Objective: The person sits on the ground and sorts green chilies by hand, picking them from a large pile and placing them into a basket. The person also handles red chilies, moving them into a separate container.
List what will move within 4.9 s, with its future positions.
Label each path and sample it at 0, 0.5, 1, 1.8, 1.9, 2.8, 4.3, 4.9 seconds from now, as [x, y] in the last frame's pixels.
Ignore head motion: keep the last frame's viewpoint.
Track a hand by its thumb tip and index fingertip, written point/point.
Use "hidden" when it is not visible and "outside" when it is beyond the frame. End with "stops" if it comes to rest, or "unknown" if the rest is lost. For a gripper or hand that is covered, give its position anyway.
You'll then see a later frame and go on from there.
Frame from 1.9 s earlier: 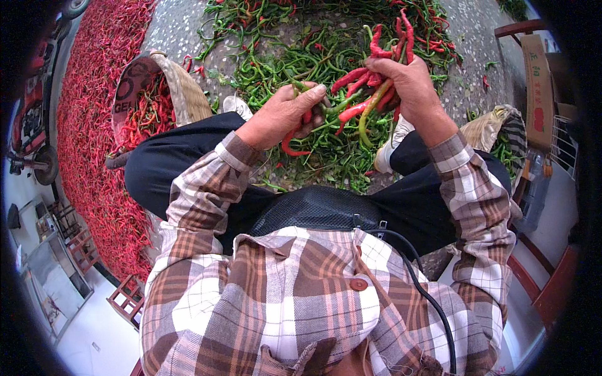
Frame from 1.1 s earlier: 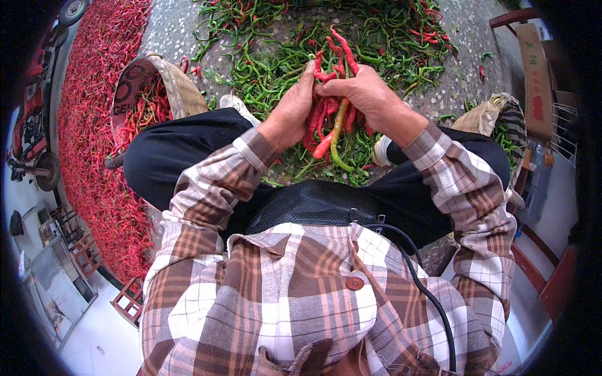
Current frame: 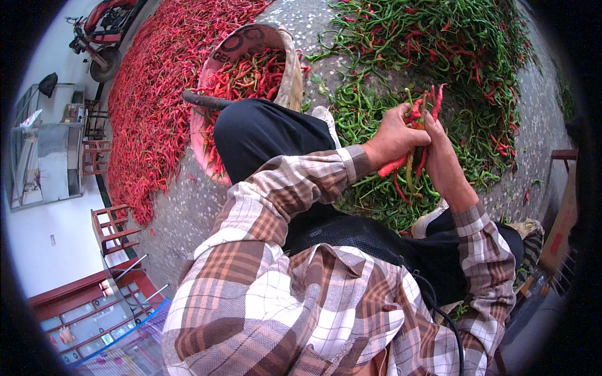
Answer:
bunch of red chilies: [416, 132] [241, 48] hidden hidden hidden hidden hidden hidden
bunch of green chilies: hidden hidden hidden hidden [395, 124] [425, 181] [394, 159] [403, 123]
left hand: [429, 136]/[427, 116] [250, 36]/[243, 33] [301, 29]/[296, 37] [389, 135]/[390, 122] [387, 129]/[389, 113] [413, 175]/[415, 166] [383, 169]/[390, 165] [395, 134]/[395, 134]
right hand: [431, 114]/[413, 108] [491, 98]/[461, 88] [563, 140]/[545, 121] [556, 188]/[547, 178] [555, 190]/[546, 180] [558, 194]/[549, 183] [544, 182]/[534, 171] [513, 149]/[504, 155]

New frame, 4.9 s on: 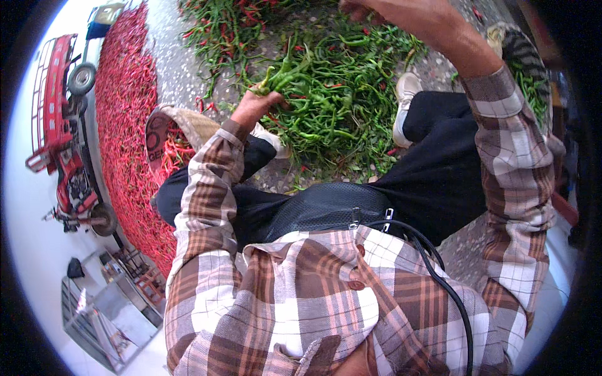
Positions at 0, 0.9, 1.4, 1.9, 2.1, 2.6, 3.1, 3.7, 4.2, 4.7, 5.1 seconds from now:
bunch of green chilies: [280, 80] [340, 66] [309, 73] [295, 103] [301, 94] [333, 69] [503, 61] hidden hidden hidden hidden
left hand: [282, 95]/[285, 94] [285, 91]/[285, 79] [267, 85]/[277, 78] [238, 76]/[256, 80] [251, 75]/[267, 78] [266, 88]/[268, 64] [333, 100]/[333, 109] [295, 112]/[294, 116] [310, 104]/[310, 103] [305, 79]/[302, 68] [302, 87]/[297, 79]
right hand: outside/[340, 6] [334, 45]/[329, 51] [317, 68]/[313, 79] [294, 103]/[294, 86] [292, 116]/[289, 92] [338, 57]/[325, 66] [514, 41]/[498, 37] [536, 91]/[542, 94] [345, 30]/[353, 29] [354, 37]/[370, 25] [367, 29]/[385, 20]

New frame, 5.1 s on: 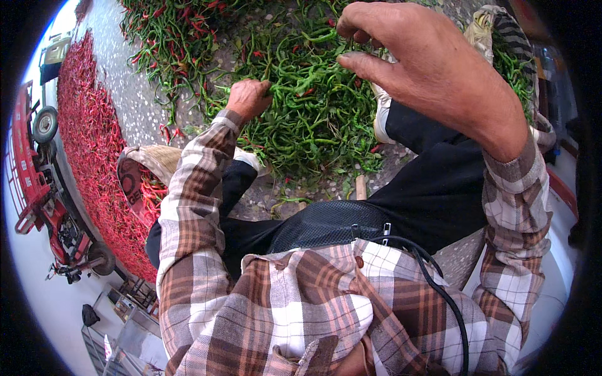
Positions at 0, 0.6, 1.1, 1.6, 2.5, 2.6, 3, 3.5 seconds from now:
bunch of green chilies: [267, 77] [284, 70] [254, 54] [255, 65] [230, 70] [237, 70] [243, 64] [194, 94]
left hand: [270, 97]/[263, 90] [292, 88]/[285, 82] [258, 80]/[261, 76] [263, 77]/[253, 73] [242, 81]/[224, 79] [247, 82]/[229, 82] [256, 72]/[238, 76] [194, 72]/[201, 74]
right hand: [358, 59]/[381, 43] [366, 50]/[390, 42] [370, 57]/[388, 47] [386, 55]/[400, 53] [361, 61]/[362, 34] [362, 63]/[363, 36] [358, 71]/[364, 48] [318, 81]/[330, 61]

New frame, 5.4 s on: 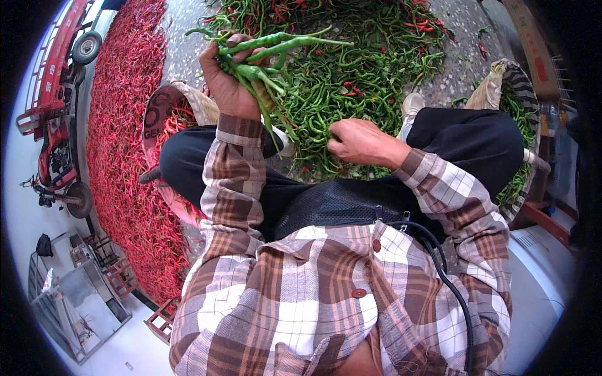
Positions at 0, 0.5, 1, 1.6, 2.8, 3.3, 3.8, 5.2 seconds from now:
bunch of green chilies: [256, 66] [296, 71] [337, 79] [545, 77] hidden hidden hidden hidden
bunch of green chilies: hidden hidden hidden hidden [319, 118] [296, 74] [277, 59] [316, 50]
left hand: [205, 45]/[221, 43] [310, 67]/[317, 62] [337, 59]/[348, 52] [338, 65]/[347, 62] [305, 130]/[319, 114] [294, 81]/[297, 68] [262, 30]/[274, 31] [289, 38]/[316, 37]
right hand: [338, 141]/[344, 141] outside/[355, 1] [329, 125]/[319, 92] [537, 63]/[537, 66] [397, 36]/[412, 36] [396, 35]/[410, 39] [346, 65]/[357, 59] [302, 57]/[301, 56]

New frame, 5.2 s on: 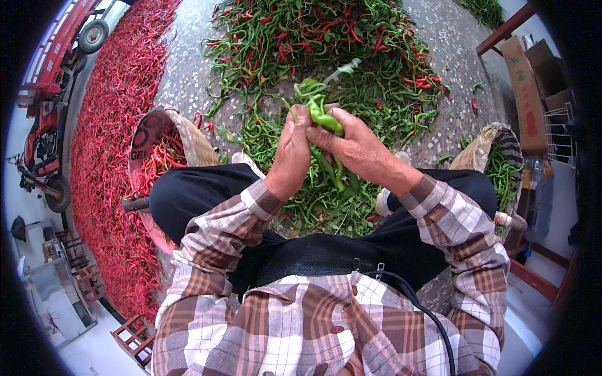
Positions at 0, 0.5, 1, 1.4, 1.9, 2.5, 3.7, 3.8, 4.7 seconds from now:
bunch of green chilies: [322, 122] [322, 140] [397, 103] [407, 108] [427, 108] [399, 100] [405, 106] [399, 107] [361, 112]
left hand: [298, 108]/[323, 106] [323, 118]/[326, 110] [264, 142]/[247, 134] [317, 179]/[307, 166] [323, 144]/[324, 143] [395, 110]/[403, 113] [309, 132]/[306, 133] [304, 129]/[300, 130] [342, 88]/[346, 81]
right hand: [307, 131]/[305, 125] [322, 167]/[338, 160] [390, 111]/[387, 109] [404, 109]/[403, 112] [429, 106]/[430, 121] [408, 115]/[413, 119] [430, 107]/[428, 107] [427, 108]/[426, 109] [350, 105]/[333, 97]

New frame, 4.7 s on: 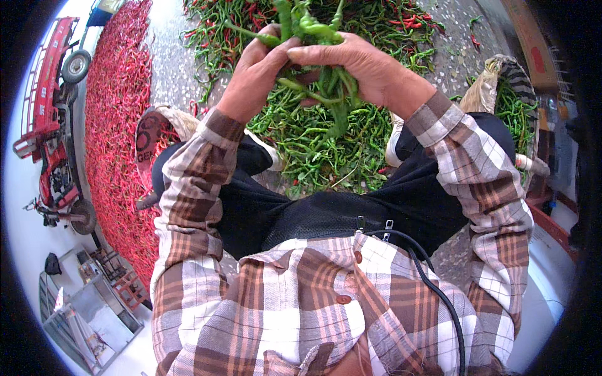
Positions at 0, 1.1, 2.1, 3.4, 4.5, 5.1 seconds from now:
bunch of green chilies: [320, 56] [371, 82] [359, 66] [472, 43] hidden hidden
left hand: [292, 37]/[300, 30] [306, 137]/[306, 134] [270, 102]/[269, 109] [322, 113]/[323, 92] [356, 109]/[359, 104] [321, 90]/[317, 94]
right hand: [297, 51]/[284, 49] [358, 32]/[352, 31] [335, 69]/[333, 74] [477, 26]/[459, 18] [417, 50]/[433, 49] [434, 53]/[451, 61]

